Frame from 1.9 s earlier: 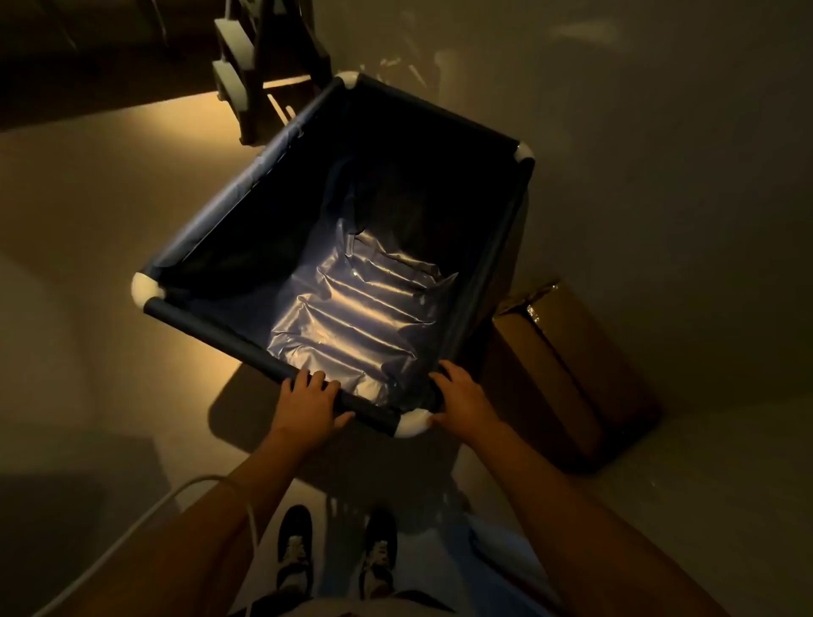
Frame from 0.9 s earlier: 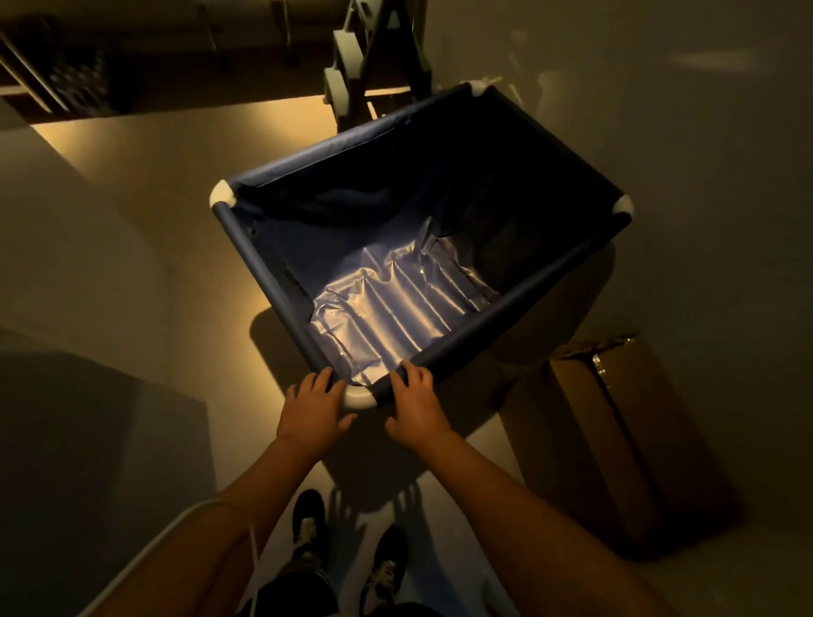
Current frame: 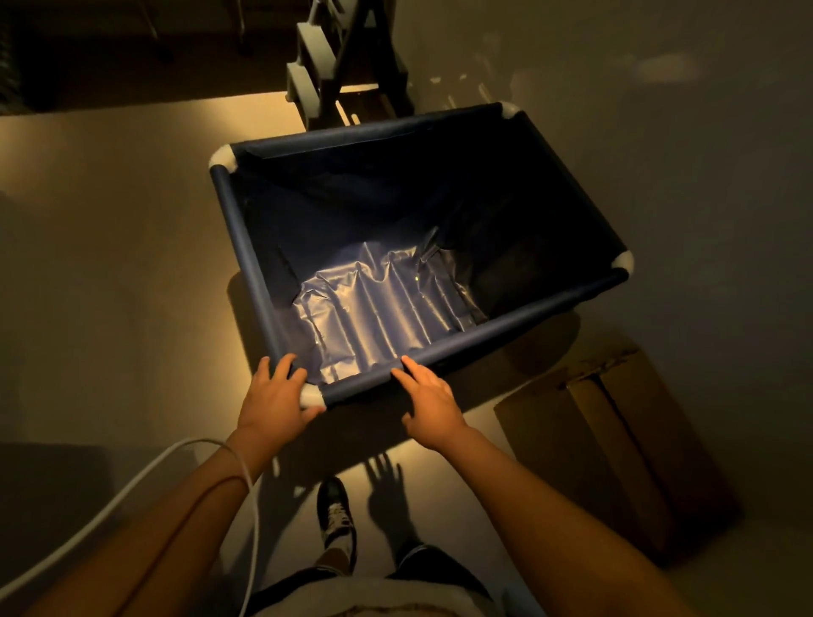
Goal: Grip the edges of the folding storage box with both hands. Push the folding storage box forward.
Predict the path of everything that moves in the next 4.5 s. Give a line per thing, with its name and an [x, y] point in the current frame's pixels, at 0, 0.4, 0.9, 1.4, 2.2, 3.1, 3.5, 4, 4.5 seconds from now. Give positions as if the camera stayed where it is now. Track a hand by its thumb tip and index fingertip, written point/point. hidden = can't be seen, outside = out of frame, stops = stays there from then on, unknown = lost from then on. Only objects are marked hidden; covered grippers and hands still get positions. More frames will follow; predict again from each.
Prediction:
navy fabric folding storage box with white corners: [406, 244] [389, 224] [395, 209] [406, 205] [370, 192] [271, 165] [272, 167] [289, 150] [285, 149]
left hand: [321, 410]/[304, 382] [316, 374]/[299, 351] [385, 338]/[371, 321] [436, 319]/[428, 304] [375, 304]/[371, 291] [339, 293]/[325, 272] [339, 273]/[324, 268] [406, 251]/[383, 278] [407, 249]/[377, 275]
right hand: [408, 416]/[398, 369] [427, 362]/[429, 323] [473, 317]/[474, 292] [521, 305]/[518, 290] [470, 300]/[468, 292] [413, 285]/[402, 269] [421, 231]/[402, 228] [428, 218]/[415, 213] [414, 227]/[401, 213]

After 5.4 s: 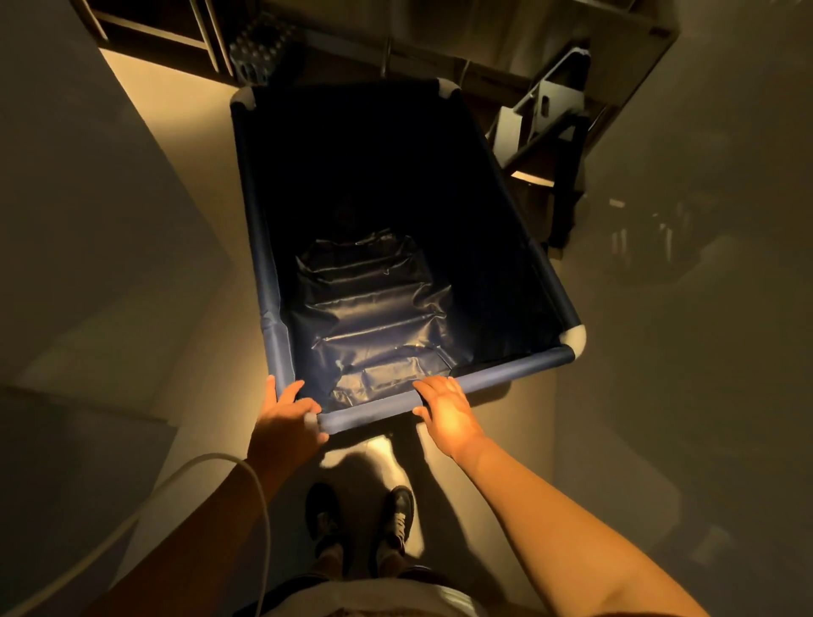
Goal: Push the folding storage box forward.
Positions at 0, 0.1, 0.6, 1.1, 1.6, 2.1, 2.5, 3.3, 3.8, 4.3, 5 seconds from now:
navy fabric folding storage box with white corners: [387, 252] [395, 251] [414, 249] [416, 233] [404, 180] [392, 119] [388, 87] [374, 39] [347, 21] outside outside
left hand: [331, 415]/[308, 435] [331, 411]/[306, 428] [353, 420]/[341, 410] [341, 388]/[340, 383] [347, 322]/[337, 316] [339, 250]/[332, 239] [336, 206]/[330, 197] [343, 157]/[333, 150] [348, 139]/[338, 135] [333, 108]/[323, 105] [303, 73]/[294, 73]
right hand: [417, 406]/[415, 381] [435, 399]/[433, 377] [520, 393]/[514, 371] [512, 368]/[504, 352] [498, 308]/[489, 292] [478, 237]/[469, 230] [468, 199]/[459, 192] [455, 132]/[449, 132] [444, 100]/[437, 99] [418, 66]/[409, 64] [375, 25]/[366, 23]

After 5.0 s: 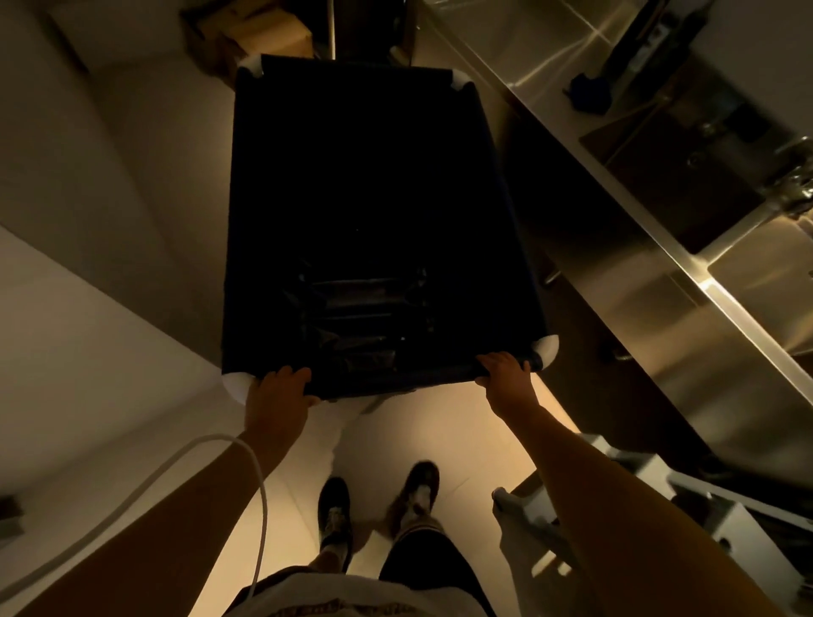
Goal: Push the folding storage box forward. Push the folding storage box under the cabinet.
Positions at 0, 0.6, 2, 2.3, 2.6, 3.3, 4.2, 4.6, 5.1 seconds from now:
navy fabric folding storage box with white corners: [375, 226] [373, 170] [314, 80] [297, 54] [282, 34] outside outside outside outside
left hand: [314, 399]/[305, 388] [348, 344]/[338, 315] [328, 229]/[322, 215] [314, 190]/[308, 181] [299, 166]/[290, 162] [278, 119]/[264, 116] [237, 58]/[226, 62] [218, 45]/[212, 50] [193, 23]/[191, 26]
right hand: [482, 377]/[478, 356] [476, 301]/[465, 278] [421, 184]/[416, 177] [407, 156]/[403, 150] [391, 134]/[389, 127] [358, 84]/[355, 81] [315, 32]/[310, 32] [295, 9]/[291, 12] outside

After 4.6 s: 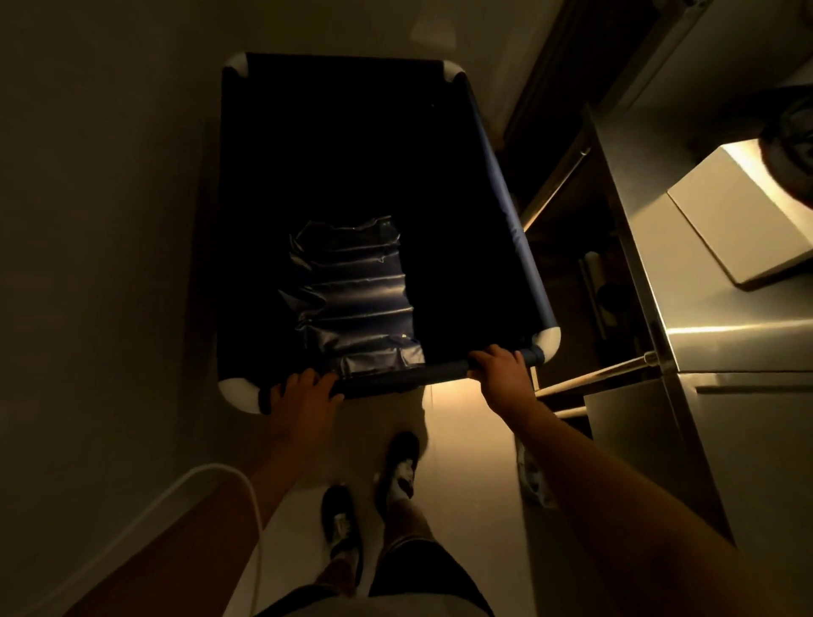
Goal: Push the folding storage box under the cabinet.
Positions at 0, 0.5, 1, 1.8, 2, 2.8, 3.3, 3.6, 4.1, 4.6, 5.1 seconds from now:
navy fabric folding storage box with white corners: [368, 229] [358, 175] [354, 130] [360, 139] [358, 145] [351, 179] [352, 206] [359, 238] [357, 297] [325, 346] [295, 394]
left hand: [338, 393]/[332, 380] [330, 329]/[329, 321] [318, 276]/[316, 269] [304, 278]/[304, 270] [302, 284]/[304, 276] [288, 321]/[290, 312] [269, 357]/[273, 343] [254, 384]/[260, 368] [211, 429]/[225, 402] [172, 499]/[187, 473] [134, 571]/[151, 538]
right hand: [474, 370]/[469, 357] [460, 303]/[453, 294] [443, 253]/[438, 247] [432, 274]/[430, 268] [431, 282]/[429, 274] [419, 329]/[422, 320] [406, 376]/[410, 366] [393, 416]/[398, 405] [354, 488]/[363, 473] [326, 562]/[338, 540] outside/[317, 603]

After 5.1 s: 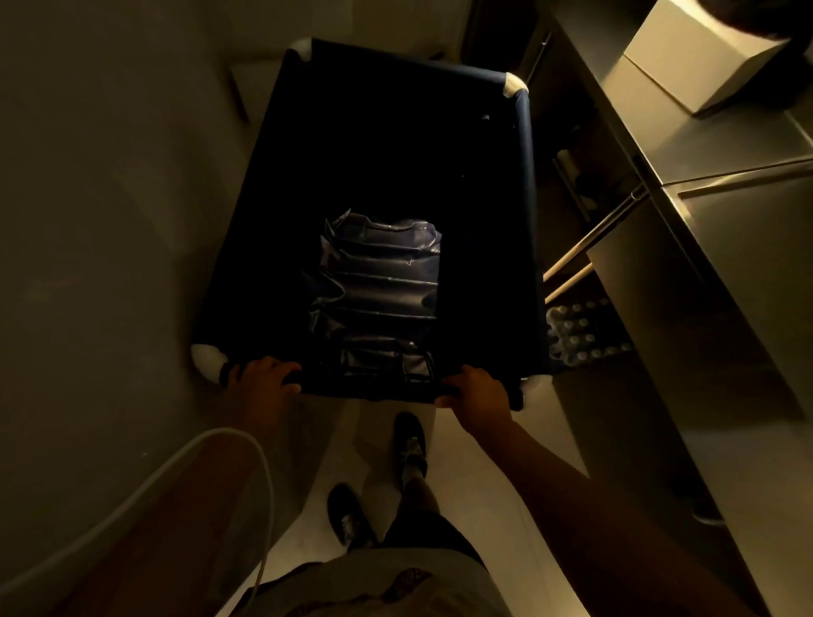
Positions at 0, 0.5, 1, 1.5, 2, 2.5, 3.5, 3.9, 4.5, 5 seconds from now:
navy fabric folding storage box with white corners: [386, 226] [372, 241] [355, 237] [342, 201] [334, 151] [324, 104] [288, 13] outside outside outside
left hand: [298, 384]/[298, 368] [303, 415]/[301, 397] [314, 415]/[311, 398] [315, 374]/[310, 363] [306, 315]/[300, 306] [295, 252]/[290, 244] [271, 149]/[269, 146] [265, 117]/[262, 116] [264, 71]/[253, 72] [260, 70]/[250, 71]
right hand: [437, 399]/[438, 384] [447, 413]/[446, 394] [457, 393]/[452, 374] [452, 344]/[446, 330] [433, 283]/[426, 275] [414, 227]/[409, 220] [382, 130]/[377, 128] [369, 102]/[366, 100] [355, 64]/[353, 65] [350, 61]/[348, 58]

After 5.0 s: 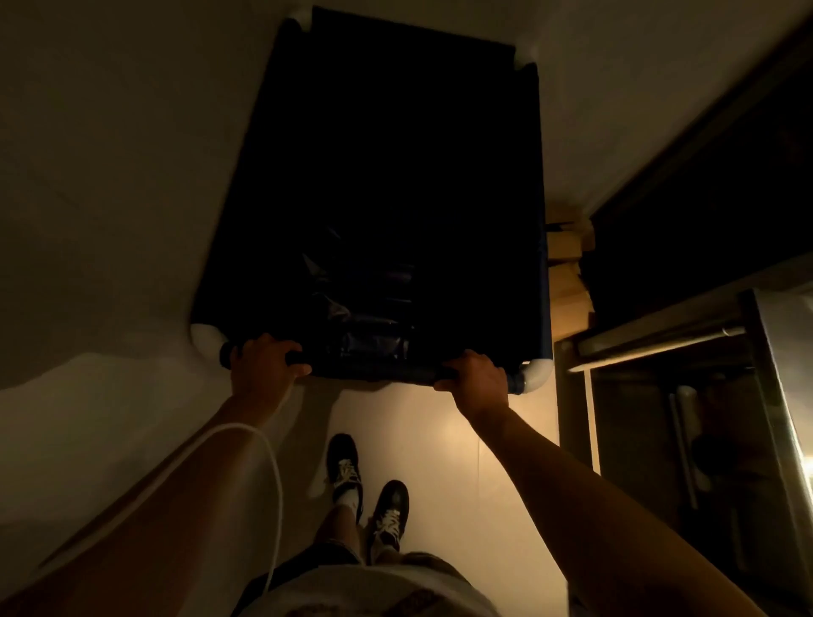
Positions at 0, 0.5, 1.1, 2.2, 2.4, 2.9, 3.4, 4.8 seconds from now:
navy fabric folding storage box with white corners: [387, 204] [383, 204] [374, 194] [376, 191] [376, 196] [375, 194] [376, 191] [376, 199]

